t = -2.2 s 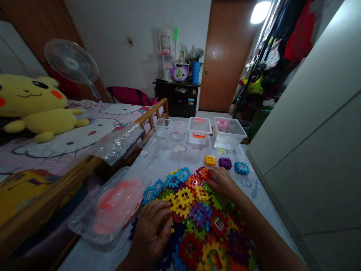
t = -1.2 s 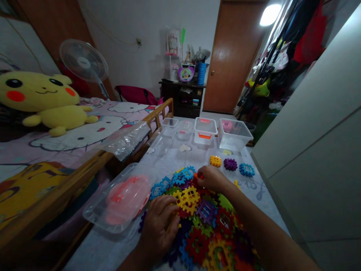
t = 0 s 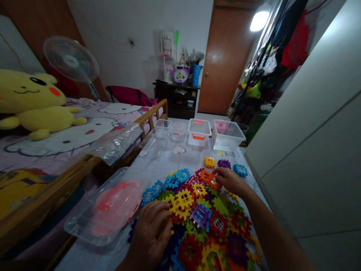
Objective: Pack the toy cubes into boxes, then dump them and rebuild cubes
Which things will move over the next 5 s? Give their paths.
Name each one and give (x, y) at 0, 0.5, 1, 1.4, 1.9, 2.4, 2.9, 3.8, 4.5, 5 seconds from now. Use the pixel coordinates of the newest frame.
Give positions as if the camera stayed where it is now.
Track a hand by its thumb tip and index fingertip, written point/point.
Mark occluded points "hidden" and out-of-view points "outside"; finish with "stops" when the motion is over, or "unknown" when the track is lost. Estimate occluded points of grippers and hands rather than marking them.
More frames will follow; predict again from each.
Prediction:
orange gear-edged toy tiles: (212, 180) (209, 179) (206, 176) (205, 176) (205, 175) (198, 157) (195, 161) stops
right hand: (217, 177)/(211, 176) (215, 174)/(210, 174) (209, 172)/(207, 171) (202, 181)/(205, 173) (204, 180)/(205, 173) (197, 163)/(198, 155) (194, 165)/(195, 160) (208, 168)/(208, 160) (194, 167)/(194, 159) (205, 183)/(199, 177)

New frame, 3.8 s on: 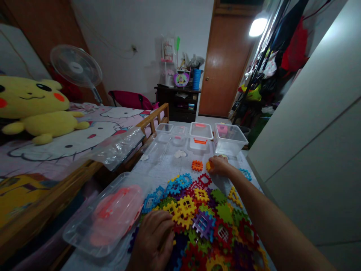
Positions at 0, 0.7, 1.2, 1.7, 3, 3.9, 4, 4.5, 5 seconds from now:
red window toy tile: (195, 186) (195, 186) (195, 186) (195, 186) (197, 186) (220, 185) (220, 185) (203, 180) (201, 181)
left hand: (168, 230)/(175, 225) (168, 230)/(175, 225) (167, 228)/(172, 225) (168, 229)/(174, 224) (179, 201)/(183, 197) (176, 200)/(180, 197) stops
right hand: (210, 172)/(210, 165) (196, 171)/(196, 164) (208, 188)/(201, 183) (207, 200)/(202, 199) (202, 187)/(194, 185) (224, 192)/(220, 189) (224, 191)/(221, 188) (209, 183)/(201, 181) (203, 179)/(198, 173)

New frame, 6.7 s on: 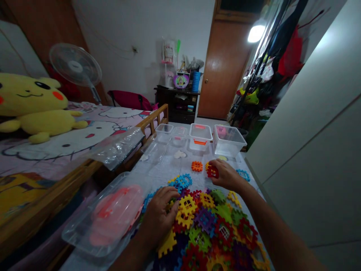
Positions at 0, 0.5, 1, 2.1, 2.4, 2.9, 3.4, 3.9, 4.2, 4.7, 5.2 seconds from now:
red window toy tile: (213, 172) (181, 164) (181, 165) (184, 166) stops
red open-frame toy tile: (212, 172) (181, 165) (181, 166) (184, 167) stops
yellow window toy tile: (207, 200) (207, 200) (207, 200) (207, 200) (207, 200) (207, 200) (204, 194) (209, 198) (208, 197) (211, 169) (214, 165)
left hand: (176, 201)/(180, 199) (176, 202)/(181, 200) (176, 202)/(180, 200) (177, 200)/(181, 196) (191, 208)/(197, 200) (187, 209)/(190, 197) (202, 199)/(202, 184) (209, 211)/(208, 196) (206, 207)/(209, 192) (211, 177)/(211, 166) (216, 168)/(215, 163)
right hand: (212, 178)/(208, 167) (182, 170)/(181, 162) (183, 171)/(181, 164) (242, 192)/(239, 190) stops

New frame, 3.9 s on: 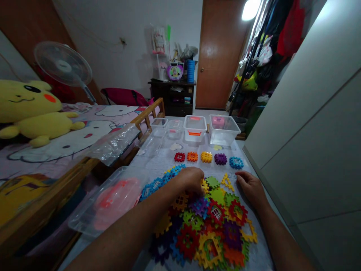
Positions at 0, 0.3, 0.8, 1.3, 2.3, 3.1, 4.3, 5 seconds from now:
yellow window toy tile: (204, 184) (203, 184) (205, 158) stops
yellow arched-window toy tile: (180, 201) (180, 201) (180, 201) (180, 201) (180, 201) (180, 201) (182, 193) (181, 181)
left hand: (203, 196)/(202, 183) (199, 192)/(203, 179) (205, 166)/(206, 155) (211, 157)/(210, 152) (207, 153)/(208, 138) (170, 211)/(173, 189) (185, 203)/(190, 182) (184, 186)/(188, 169)

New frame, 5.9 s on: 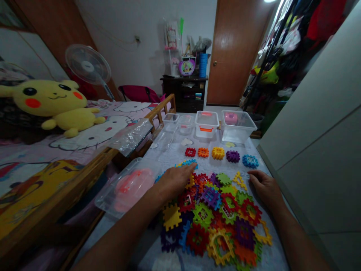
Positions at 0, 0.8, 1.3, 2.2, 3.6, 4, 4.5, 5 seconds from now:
yellow arched-window toy tile: (190, 181) (189, 183) (189, 184) (187, 179) (205, 164) (221, 150) stops
left hand: (186, 177)/(197, 165) (191, 190)/(192, 170) (187, 192)/(194, 170) (188, 186)/(189, 164) (205, 171)/(209, 149) (222, 156)/(225, 142) unknown

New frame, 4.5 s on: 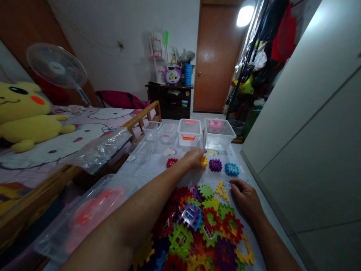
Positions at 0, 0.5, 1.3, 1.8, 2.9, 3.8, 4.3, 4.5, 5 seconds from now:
pile of colorful toy tiles: (190, 229) (190, 229) (190, 229) (190, 229) (183, 228) (180, 218) (181, 221) stops
right hand: (231, 185)/(228, 184) (231, 184)/(229, 183) (232, 186)/(230, 183) (232, 186)/(230, 183) (217, 209)/(212, 197) (192, 263)/(184, 232) (211, 212)/(208, 199) (211, 204)/(207, 198) (216, 192)/(211, 189)

